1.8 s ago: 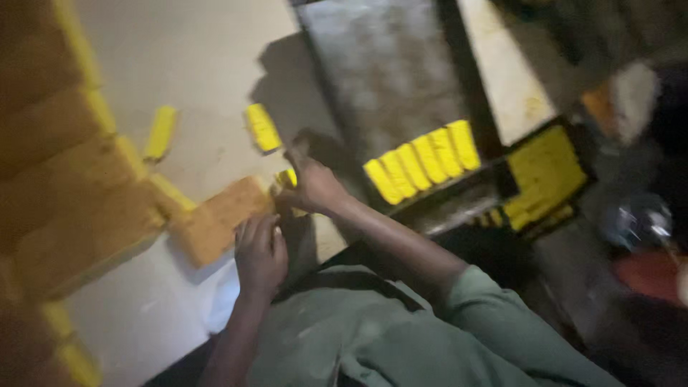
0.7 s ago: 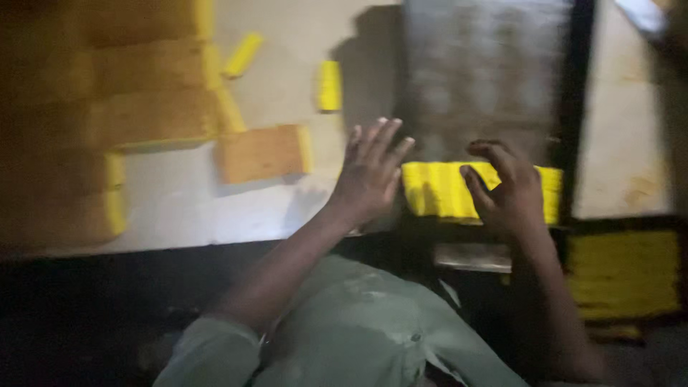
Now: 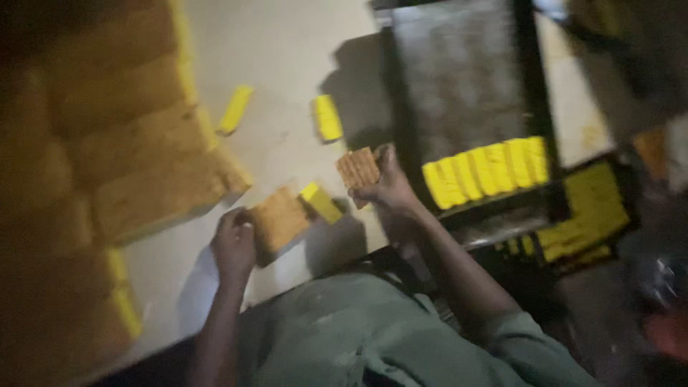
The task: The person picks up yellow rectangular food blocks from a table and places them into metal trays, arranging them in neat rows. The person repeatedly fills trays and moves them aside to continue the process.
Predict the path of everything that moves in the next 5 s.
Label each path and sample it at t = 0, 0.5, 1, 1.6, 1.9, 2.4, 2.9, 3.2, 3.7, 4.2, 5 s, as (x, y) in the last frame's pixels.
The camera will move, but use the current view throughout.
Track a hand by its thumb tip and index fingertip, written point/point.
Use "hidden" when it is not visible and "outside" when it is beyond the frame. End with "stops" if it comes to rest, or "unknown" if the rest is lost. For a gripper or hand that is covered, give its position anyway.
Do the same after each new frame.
sliced yellow cake block: (282, 218) (290, 208) (290, 208) (290, 208) (286, 202) (302, 204) (304, 214) stops
sliced brown-topped cake loaf: (156, 199) (156, 199) (156, 199) (156, 199) (156, 199) (156, 199) (156, 199) (156, 199) (156, 199) (156, 199) (184, 194)
bunch of yellow cake slices: (358, 169) (458, 117) (488, 119) (480, 121) stops
bunch of yellow cake slices: hidden hidden hidden hidden hidden hidden (433, 64) (456, 60) (484, 69) (466, 75) (466, 75)
left hand: (251, 224)/(251, 205) (423, 135)/(422, 106) (450, 133)/(441, 106) (370, 174)/(365, 144) (259, 215)/(249, 203) (270, 208)/(275, 198) (387, 98)/(390, 72) (404, 86)/(413, 44) (451, 74)/(442, 34) (432, 138)/(425, 106) (179, 198)/(145, 183)
right hand: (360, 186)/(377, 153) (456, 133)/(479, 105) (506, 126)/(518, 107) (420, 169)/(420, 159) (311, 200)/(320, 190) (311, 208)/(330, 175) (431, 78)/(470, 28) (451, 75)/(472, 35) (503, 69)/(515, 47) (494, 70)/(494, 63) (235, 195)/(224, 173)

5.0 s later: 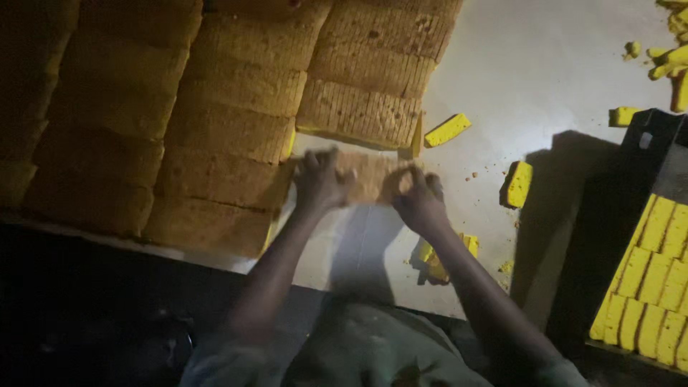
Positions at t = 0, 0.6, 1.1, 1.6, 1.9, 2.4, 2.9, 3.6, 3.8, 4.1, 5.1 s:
sliced brown-topped cake loaf: (365, 178) (390, 223) stops
sliced brown-topped cake loaf: (360, 116) (365, 117) (440, 163) (418, 171) stops
yellow cake slice: (518, 184) (518, 184) (518, 184) (518, 184) (518, 184) (518, 184) (518, 184) (513, 195) (550, 236) outside (673, 163)
left hand: (352, 177)/(332, 149) (345, 112)/(326, 87) (407, 153)/(392, 143) (554, 179)/(559, 156) (646, 193)/(647, 169) (677, 207)/(680, 176) (536, 179)/(535, 160) (545, 205)/(548, 172) (593, 241)/(597, 204) outside outside
right hand: (396, 203)/(401, 180) (414, 145)/(419, 142) (471, 177)/(486, 165) (666, 173)/outside (682, 170)/outside outside outside (602, 265)/(612, 249) (616, 261)/(634, 239) outside outside

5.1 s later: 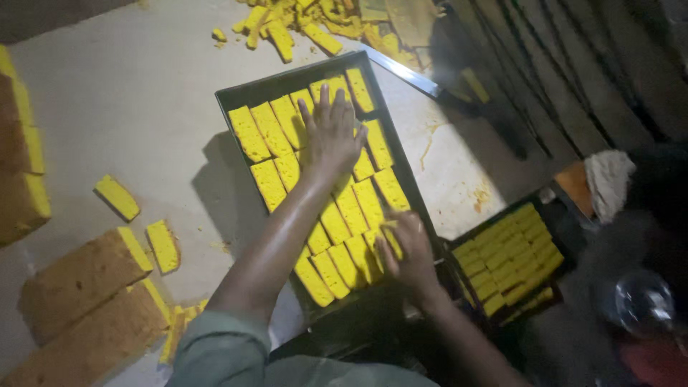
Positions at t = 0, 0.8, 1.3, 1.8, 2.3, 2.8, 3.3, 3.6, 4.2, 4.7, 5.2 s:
dark metal tray: (325, 181) (335, 169) (382, 188) (550, 310) (516, 256) stops
dark metal tray: hidden hidden (244, 201) (316, 194) (336, 217) (346, 217) (331, 223) stops
sliced yellow cake block: (183, 328) (183, 328) (183, 328) (183, 328) (183, 328) (183, 328) (188, 325) (198, 323) (340, 281) (345, 289) (353, 290)
left hand: (363, 126)/(344, 104) (290, 224)/(268, 207) (264, 218)/(235, 200) (260, 257)/(229, 244) (279, 283)/(255, 269) (293, 298)/(285, 300) (168, 352)/(158, 331) (187, 337)/(184, 322) (268, 296)/(272, 274) (303, 291)/(316, 268) (301, 310)/(306, 295)
right hand: (382, 237)/(386, 223) (383, 266)/(385, 270) (471, 317)/(467, 306) outside/(603, 382) (560, 316)/(562, 318) (419, 296)/(415, 281) (211, 327)/(221, 293) (212, 330)/(223, 310) (337, 299)/(357, 261) (364, 295)/(379, 279) (394, 280)/(408, 268)

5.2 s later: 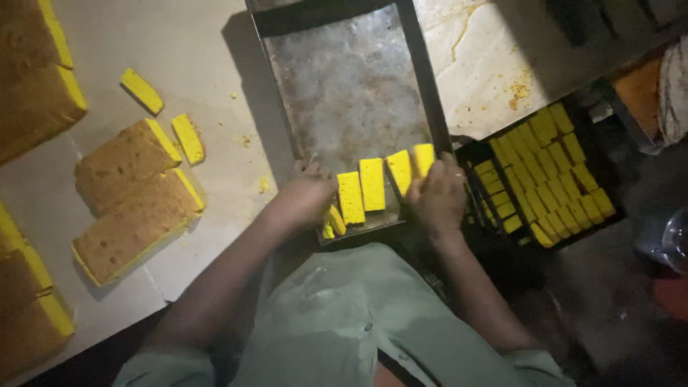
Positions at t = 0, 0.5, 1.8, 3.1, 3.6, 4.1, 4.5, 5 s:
sliced yellow cake block: (376, 185) (379, 189) (357, 199) stops
sliced brown-topped cake loaf: (127, 163) (127, 163) (125, 163) (141, 150) stops
bunch of yellow cake slices: hidden hidden hidden (443, 166) (329, 146) (366, 138) (360, 139) (350, 148)
left hand: (324, 200)/(329, 187) (356, 169)/(360, 136) (98, 183)/(76, 167) (412, 177)/(418, 141) (303, 137)/(297, 109) (324, 158)/(320, 118) (340, 158)/(334, 121) (116, 234)/(92, 221)
right hand: (419, 176)/(434, 163) (404, 191)/(413, 174) (187, 143)/(192, 119) (441, 185)/(467, 166) (336, 152)/(358, 133) (372, 145)/(384, 133) (372, 141)/(380, 127) (179, 196)/(189, 181)

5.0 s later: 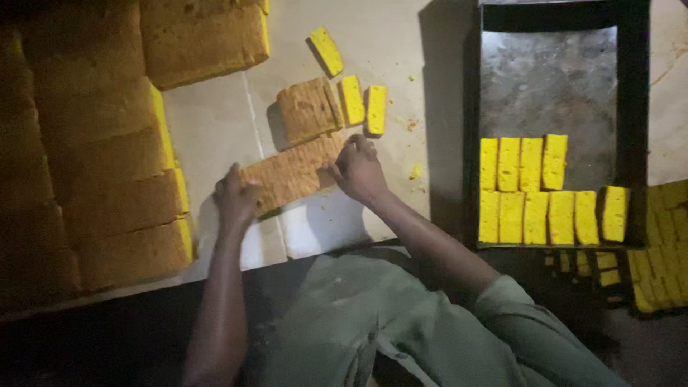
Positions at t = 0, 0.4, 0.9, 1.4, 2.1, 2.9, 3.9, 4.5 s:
sliced brown-topped cake loaf: (292, 174) (319, 177) (311, 184) stops
bunch of yellow cake slices: hidden (415, 142) (614, 136) (574, 99) (527, 102) (516, 104) stops
bunch of yellow cake slices: hidden hidden hidden hidden hidden hidden (556, 73) (645, 79)
left hand: (253, 183)/(233, 165) (301, 170)/(284, 142) (555, 159)/(570, 123) (518, 135)/(531, 101) (506, 126)/(513, 85) (275, 148)/(258, 126) (407, 111)/(407, 87) (575, 116)/(579, 79)
right hand: (336, 164)/(350, 152) (410, 167)/(445, 131) (588, 160)/(632, 141) (555, 118)/(605, 95) (552, 97)/(560, 97) (377, 88)/(389, 80) (529, 98)/(574, 62) (623, 91)/(668, 69)

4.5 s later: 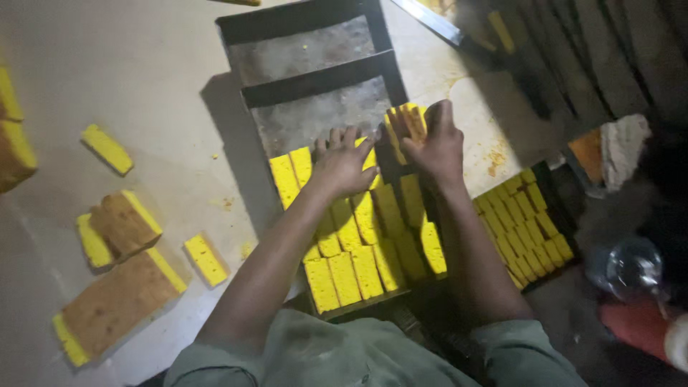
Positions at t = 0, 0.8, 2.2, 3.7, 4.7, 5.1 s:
sliced brown-topped cake loaf: (118, 305) (118, 305) (102, 300) (127, 293) stops
bunch of yellow cake slices: (406, 129) (305, 114) stops
left hand: (369, 167)/(365, 130) (304, 158)/(291, 138) (92, 317)/(76, 302) (377, 139)/(375, 108) (387, 186)/(383, 152) (395, 178)/(390, 143)
right hand: (401, 138)/(427, 114) (318, 112)/(328, 99) (166, 263)/(176, 247) (405, 86)/(412, 76) (412, 183)/(420, 172) (427, 186)/(432, 168)

